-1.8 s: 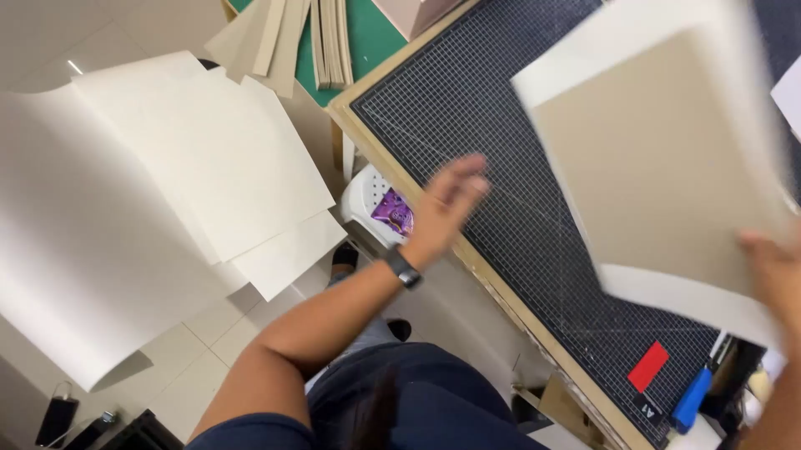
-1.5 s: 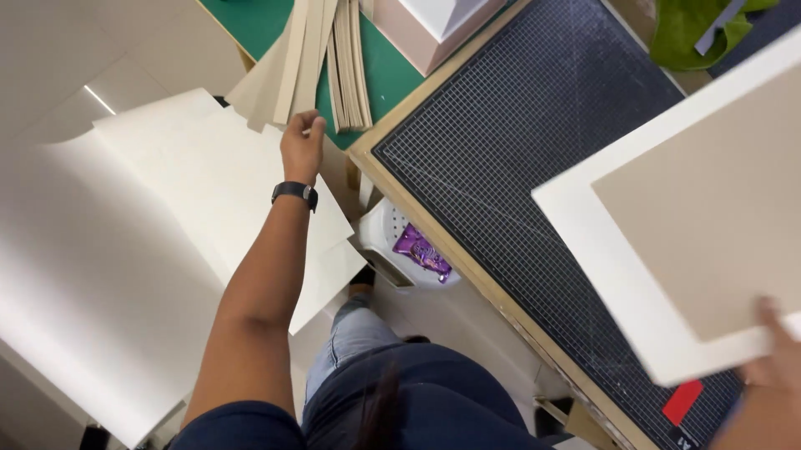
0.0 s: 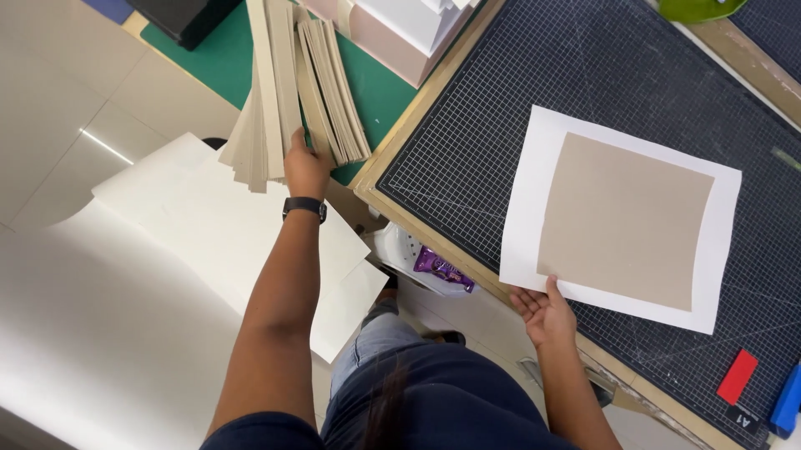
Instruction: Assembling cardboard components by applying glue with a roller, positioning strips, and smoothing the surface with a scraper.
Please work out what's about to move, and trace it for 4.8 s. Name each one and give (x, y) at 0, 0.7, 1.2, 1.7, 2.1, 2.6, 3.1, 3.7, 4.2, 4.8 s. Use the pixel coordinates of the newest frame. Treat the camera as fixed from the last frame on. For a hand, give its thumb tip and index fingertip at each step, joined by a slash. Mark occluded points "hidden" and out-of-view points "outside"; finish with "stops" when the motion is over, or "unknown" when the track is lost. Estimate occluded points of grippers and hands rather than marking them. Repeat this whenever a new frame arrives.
narrow cardboard strip: hidden (299, 101) (413, 179) (534, 238) (638, 383) outside outside outside outside outside
narrow cardboard strip: hidden (299, 101) (415, 179) (538, 239) (641, 385) outside outside outside outside outside
left hand: (320, 151)/(303, 130) (297, 147)/(289, 123) (405, 264)/(393, 226) (548, 287)/(534, 262) (632, 404)/(623, 414) outside outside outside outside outside
right hand: (553, 274)/(539, 283) (468, 287)/(460, 294) (430, 258)/(430, 239) (525, 304)/(522, 293) (613, 434)/(610, 419) outside outside outside outside outside

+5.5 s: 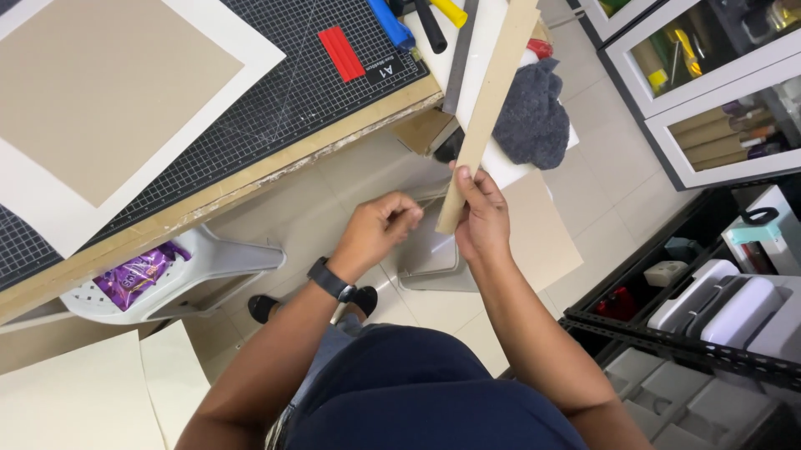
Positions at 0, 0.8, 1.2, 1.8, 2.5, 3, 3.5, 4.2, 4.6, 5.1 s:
white sheet with tan cardboard panel: (106, 85) (106, 85) (106, 85) (106, 85) (106, 85) (106, 85) (106, 85) (107, 95) (135, 76) (143, 63)
narrow cardboard strip: (486, 112) (472, 109) (433, 127) (413, 99) (271, 79) (164, 67) (124, 54) (157, 43) (152, 54) (152, 43)
narrow cardboard strip: (488, 112) (476, 109) (434, 127) (414, 99) (271, 78) (165, 65) (124, 51) (158, 36) (151, 47) (171, 26)
left hand: (416, 215)/(421, 215) (394, 211)/(406, 203) (406, 164)/(415, 175) (390, 217)/(399, 206) (258, 114)/(266, 105) (168, 83)/(174, 79) (129, 76)/(131, 69) (47, 104)/outside (99, 96)/(33, 78) (183, 84)/(148, 43)
right hand: (465, 169)/(460, 171) (457, 168)/(452, 164) (427, 174)/(419, 169) (417, 160)/(411, 154) (293, 106)/(295, 93) (173, 87)/(181, 70) (145, 87)/(162, 72) (185, 72)/(184, 66) (181, 78)/(181, 74) (202, 58)/(203, 54)

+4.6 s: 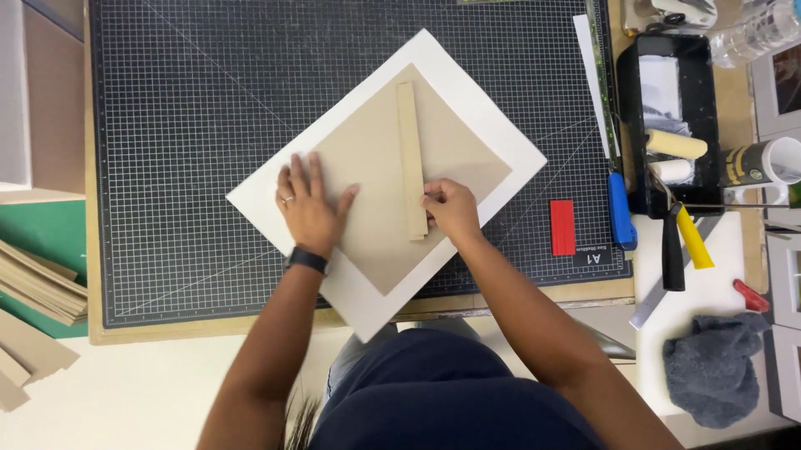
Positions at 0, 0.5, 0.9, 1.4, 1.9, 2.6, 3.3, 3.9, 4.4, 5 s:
narrow cardboard strip: (413, 159) (437, 147) (431, 149) stops
small yellow-handled glue roller: (683, 219) (683, 219) (683, 219) (683, 219) (683, 219) (683, 219) (689, 207) (770, 149) (666, 101) (702, 140)
black-handled roller with cream sleeve: (670, 225) (670, 225) (670, 225) (670, 225) (670, 225) (670, 225) (675, 218) (696, 234) (695, 240) (681, 242)
left hand: (355, 187)/(316, 154) (420, 198)/(413, 156) (429, 195)/(427, 155) (430, 195)/(426, 153) (432, 197)/(426, 154) (433, 195)/(430, 153) (646, 267)/(680, 262) (713, 267)/(724, 261) (708, 276)/(724, 275) (690, 290)/(703, 279)
right hand: (425, 198)/(423, 190) (449, 187)/(449, 180) (441, 189)/(440, 177) (443, 190)/(445, 176) (437, 190)/(441, 173) (504, 187)/(512, 167) (695, 226)/(699, 203) (778, 164)/(774, 146) (672, 112)/(668, 96) (714, 147)/(706, 138)

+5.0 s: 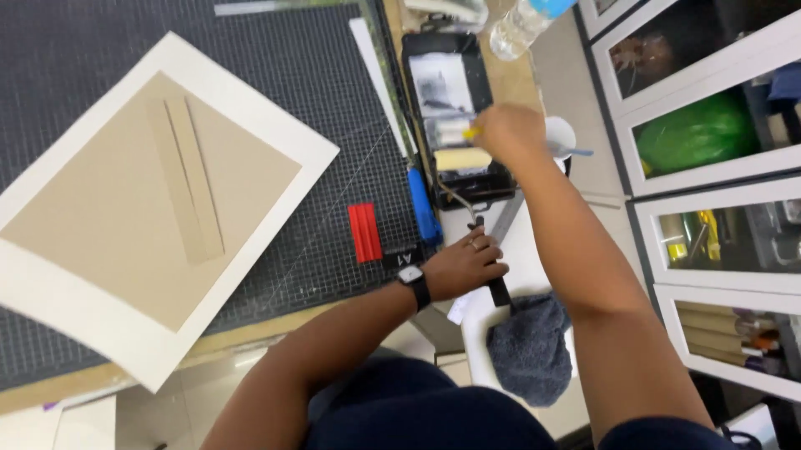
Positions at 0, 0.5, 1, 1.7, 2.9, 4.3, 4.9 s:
small yellow-handled glue roller: (473, 132) (477, 133) (467, 99) (178, 212) (160, 154) (146, 206) (152, 271)
left hand: (494, 280)/(500, 268) (486, 289)/(497, 272) (444, 277)/(462, 251) (235, 279)/(225, 248) (230, 293)/(222, 252) (230, 318)/(223, 272) (218, 333)/(212, 291)
right hand: (479, 138)/(476, 131) (482, 134)/(481, 124) (468, 110)/(466, 95) (186, 221)/(193, 208) (174, 157)/(179, 151) (166, 228)/(175, 211) (172, 286)/(180, 268)

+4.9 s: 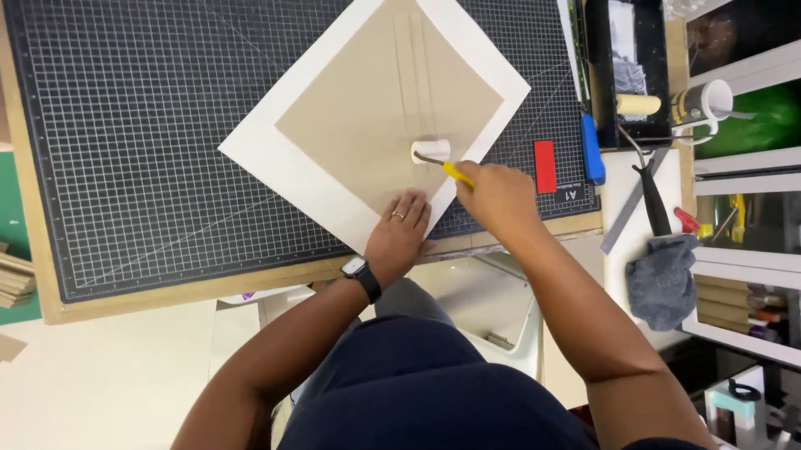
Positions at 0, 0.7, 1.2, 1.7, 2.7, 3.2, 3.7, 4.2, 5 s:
narrow cardboard strip: (411, 98) (411, 98) (411, 98) (411, 98) (396, 107) (399, 137) (392, 135) (473, 104) (544, 110)
small yellow-handled glue roller: (453, 171) (430, 88) (450, 179) (679, 110) (663, 160) stops
left hand: (431, 242)/(428, 205) (432, 242)/(428, 205) (408, 216)/(414, 202) (387, 137)/(383, 114) (382, 27)/(381, 27) (402, 153)/(378, 128) (395, 151)/(368, 134) (464, 117)/(449, 94) (506, 78)/(513, 52)
right hand: (464, 187)/(458, 173) (438, 99)/(437, 91) (460, 194)/(456, 179) (677, 131)/(683, 114) (503, 153)/(501, 137) (415, 161)/(413, 150) (407, 147)/(406, 142) (470, 129)/(467, 114) (559, 124)/(558, 108)

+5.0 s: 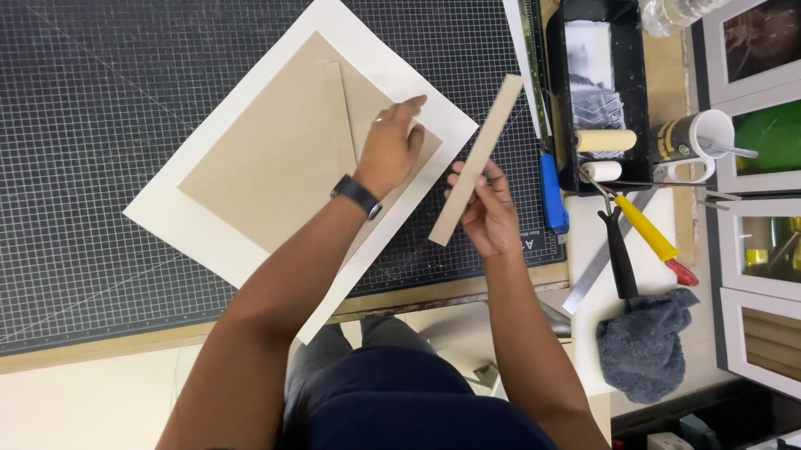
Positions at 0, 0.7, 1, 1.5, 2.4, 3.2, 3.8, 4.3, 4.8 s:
white sheet with tan cardboard panel: (310, 160) (303, 160) (279, 172) (282, 154) stops
narrow cardboard strip: (476, 159) (499, 157) (490, 174) (444, 172) (402, 156) stops
narrow cardboard strip: (339, 135) (339, 135) (339, 135) (304, 153) (268, 143) stops
left hand: (420, 129)/(427, 101) (436, 159)/(450, 134) (416, 217)/(429, 195) (363, 160)/(361, 129) (381, 141)/(382, 88) (388, 139)/(389, 88) (387, 140)/(388, 89) (393, 167)/(387, 87) (397, 167)/(387, 88)
right hand: (479, 180)/(481, 160) (490, 190)/(501, 163) (482, 206)/(494, 176) (437, 202)/(447, 171) (401, 175)/(410, 146) (398, 172)/(408, 145) (397, 175)/(403, 147) (393, 180)/(404, 149) (396, 203)/(408, 176)

